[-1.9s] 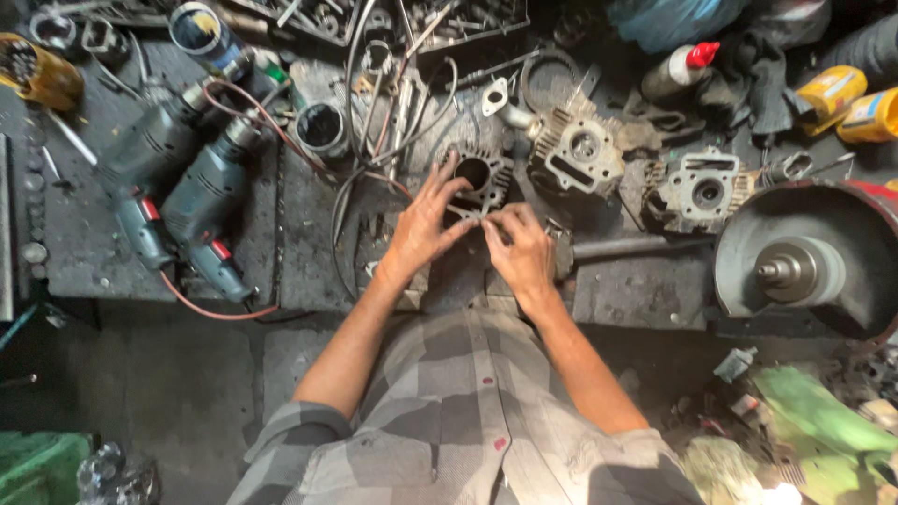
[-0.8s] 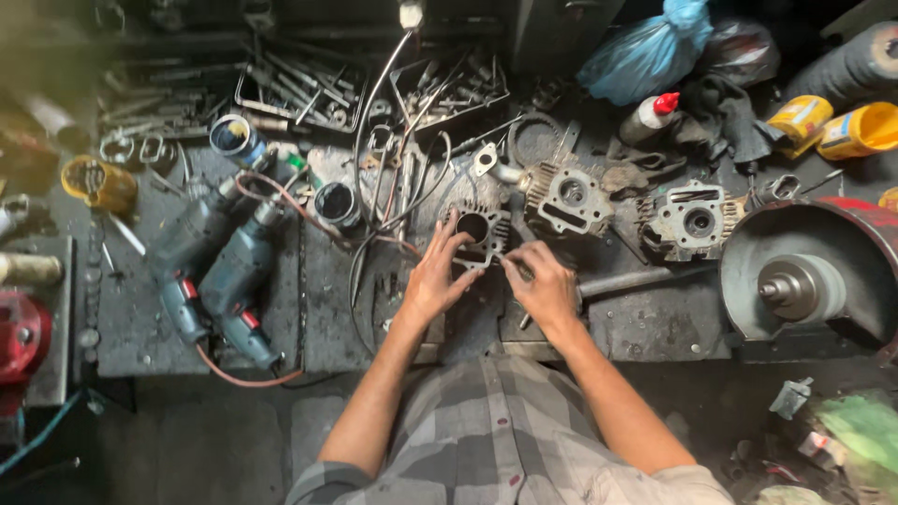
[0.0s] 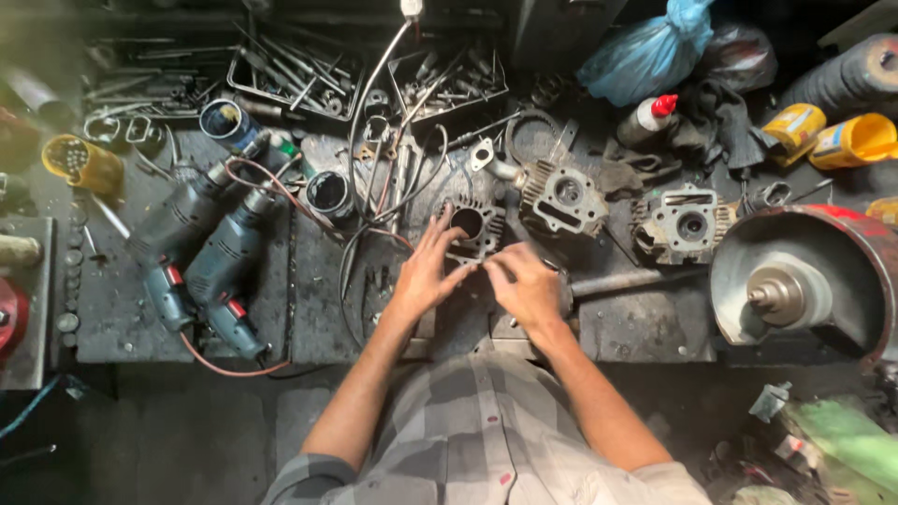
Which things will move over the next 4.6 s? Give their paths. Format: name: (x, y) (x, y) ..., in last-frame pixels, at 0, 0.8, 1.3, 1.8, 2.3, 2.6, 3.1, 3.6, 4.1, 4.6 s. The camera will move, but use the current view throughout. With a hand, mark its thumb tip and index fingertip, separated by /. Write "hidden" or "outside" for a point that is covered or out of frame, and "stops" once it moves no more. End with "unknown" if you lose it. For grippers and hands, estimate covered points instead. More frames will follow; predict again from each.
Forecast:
small flat metal scraper: (497, 268) (504, 262) (494, 264) (512, 258) (501, 268) (508, 251) (512, 255) (508, 252) (513, 245) (503, 265)
left hand: (474, 267)/(461, 229) (475, 268)/(462, 231) (473, 268)/(461, 229) (471, 271)/(465, 235) (457, 281)/(466, 234) (465, 273)/(468, 235) stops

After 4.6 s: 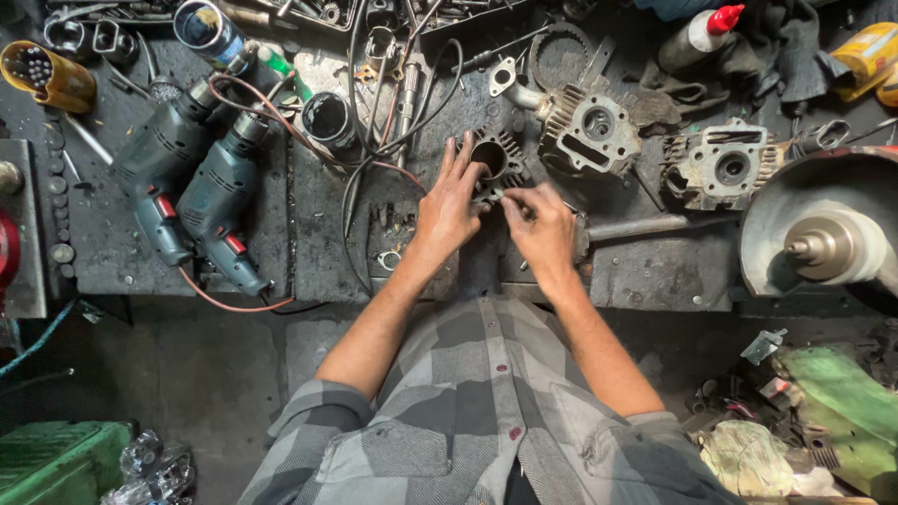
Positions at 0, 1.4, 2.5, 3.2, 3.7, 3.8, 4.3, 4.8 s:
finned engine cylinder block: (491, 163) (492, 163) (508, 163) stops
small flat metal scraper: (518, 206) (544, 191) (532, 196) (537, 189) stops
left hand: (475, 211)/(481, 172) (503, 211)/(490, 165) (518, 188)/(523, 137) (524, 181)/(520, 136) stops
right hand: (507, 197)/(510, 190) (537, 206)/(547, 174) (514, 198)/(524, 190) (522, 191)/(531, 190) (522, 189)/(515, 196) (521, 187)/(516, 204) (525, 187)/(520, 207) (525, 192)/(524, 210)

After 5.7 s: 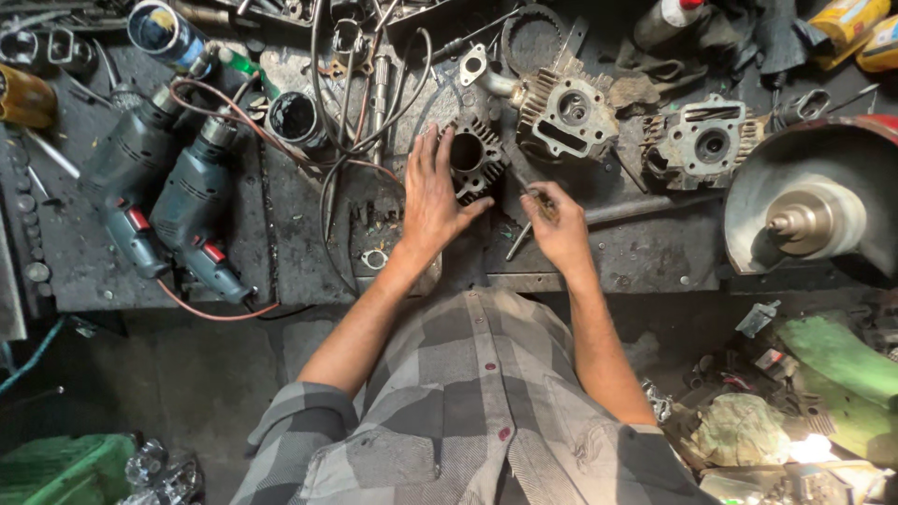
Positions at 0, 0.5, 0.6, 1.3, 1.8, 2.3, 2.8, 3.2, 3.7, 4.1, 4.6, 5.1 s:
small flat metal scraper: (535, 196) (504, 203) (507, 202) (519, 182) (524, 177) (523, 172) (520, 177) (521, 176) (513, 176) (513, 194) (516, 194) (540, 183)
left hand: (490, 205)/(448, 129) (489, 201)/(470, 123) (493, 194)/(476, 123) (505, 181)/(476, 131) (504, 175)/(476, 131) (508, 171)/(476, 127) (505, 171)/(474, 127) (504, 169)/(470, 127) (503, 169)/(484, 131) (502, 183)/(481, 136) (507, 183)/(485, 135) (497, 188)/(462, 110)
right hand: (523, 196)/(532, 184) (490, 199)/(504, 192) (493, 202)/(506, 196) (504, 186)/(509, 182) (507, 182)/(513, 180) (509, 179)/(518, 178) (505, 179)/(515, 178) (506, 179)/(521, 174) (501, 177)/(512, 176) (497, 192)/(509, 190) (502, 191)/(515, 191) (536, 184)/(546, 182)

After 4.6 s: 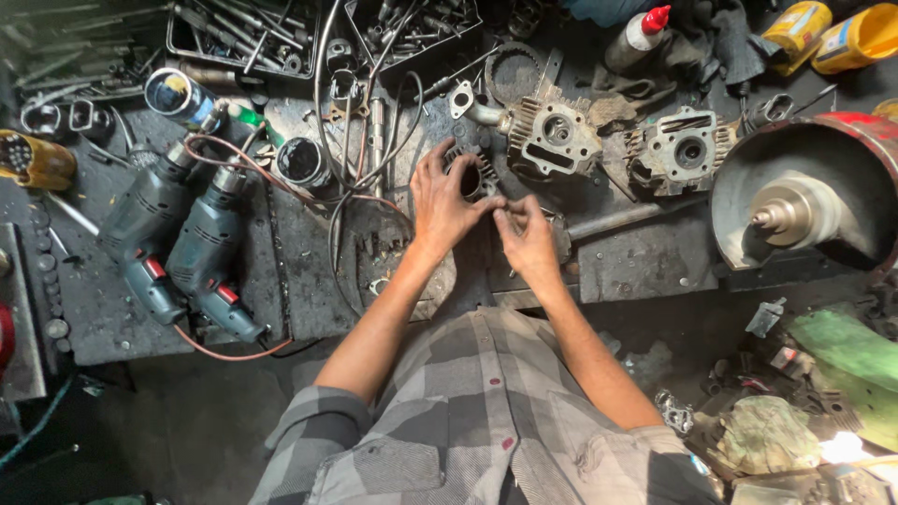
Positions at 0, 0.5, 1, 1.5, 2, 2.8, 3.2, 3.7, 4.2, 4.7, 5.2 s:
small flat metal scraper: (512, 213) (534, 201) (505, 227) (495, 223) (505, 216) (496, 223) (508, 224) (510, 223) (516, 211) (519, 209) (519, 203)
left hand: (503, 204)/(478, 161) (493, 209)/(454, 141) (444, 228)/(446, 144) (470, 238)/(453, 164) (458, 237)/(426, 161) (455, 234)/(428, 155) (491, 216)/(469, 151) (495, 215)/(479, 164) (503, 204)/(480, 164) (505, 206)/(478, 163) (502, 196)/(477, 162)
right hand: (498, 212)/(511, 211) (530, 203)/(539, 200) (502, 232)/(503, 216) (492, 226)/(492, 215) (497, 220)/(497, 211) (495, 223)/(499, 217) (491, 220)/(498, 214) (498, 218)/(508, 219) (506, 210)/(516, 211) (508, 211)/(517, 216) (506, 203)/(519, 204)

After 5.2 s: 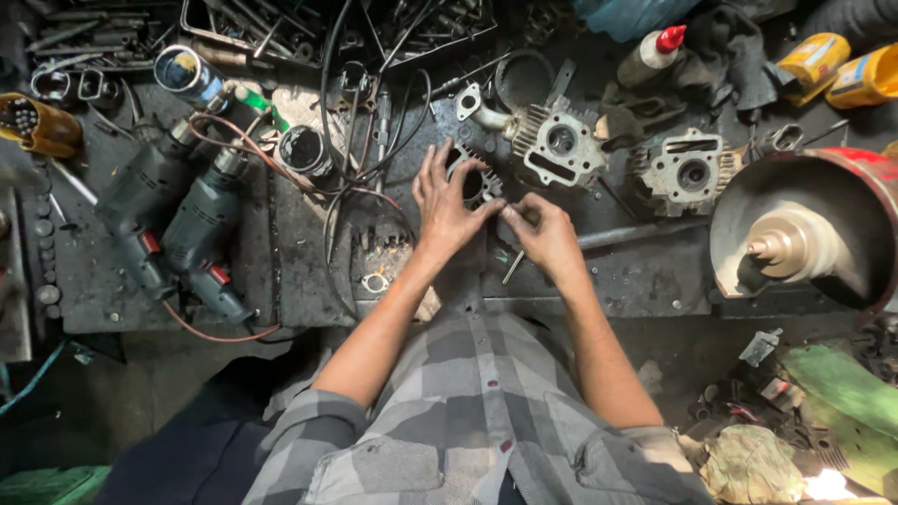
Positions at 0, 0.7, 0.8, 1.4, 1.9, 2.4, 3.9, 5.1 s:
left hand: (501, 202)/(480, 166) (502, 198)/(477, 165) (505, 203)/(481, 169) (500, 209)/(480, 167) (500, 198)/(477, 163) (502, 201)/(479, 167) (495, 214)/(460, 152) (506, 210)/(477, 166)
right hand: (505, 210)/(518, 211) (508, 207)/(517, 211) (506, 211)/(513, 216) (501, 215)/(514, 214) (503, 202)/(519, 207) (506, 203)/(516, 207) (531, 215)/(533, 219) (507, 221)/(516, 221)

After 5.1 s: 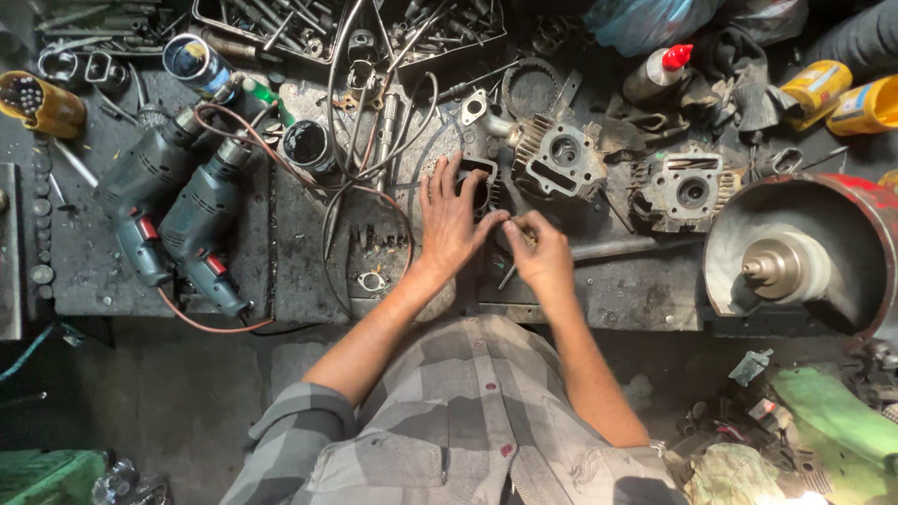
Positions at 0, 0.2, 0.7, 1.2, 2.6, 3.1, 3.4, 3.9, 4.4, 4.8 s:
small flat metal scraper: (519, 229) (522, 223) (529, 218) (526, 208) (508, 233) (518, 223) stops
left hand: (506, 216)/(480, 171) (507, 212)/(479, 170) (511, 204)/(475, 172) (506, 199)/(479, 176) (496, 222)/(474, 176) (503, 206)/(473, 175) (504, 209)/(474, 176) (504, 208)/(471, 175) (508, 208)/(491, 146) (508, 209)/(492, 148)
right hand: (506, 227)/(515, 228) (511, 223)/(519, 224) (509, 214)/(522, 215) (512, 208)/(522, 211) (496, 231)/(506, 230) (504, 218)/(514, 219) stops

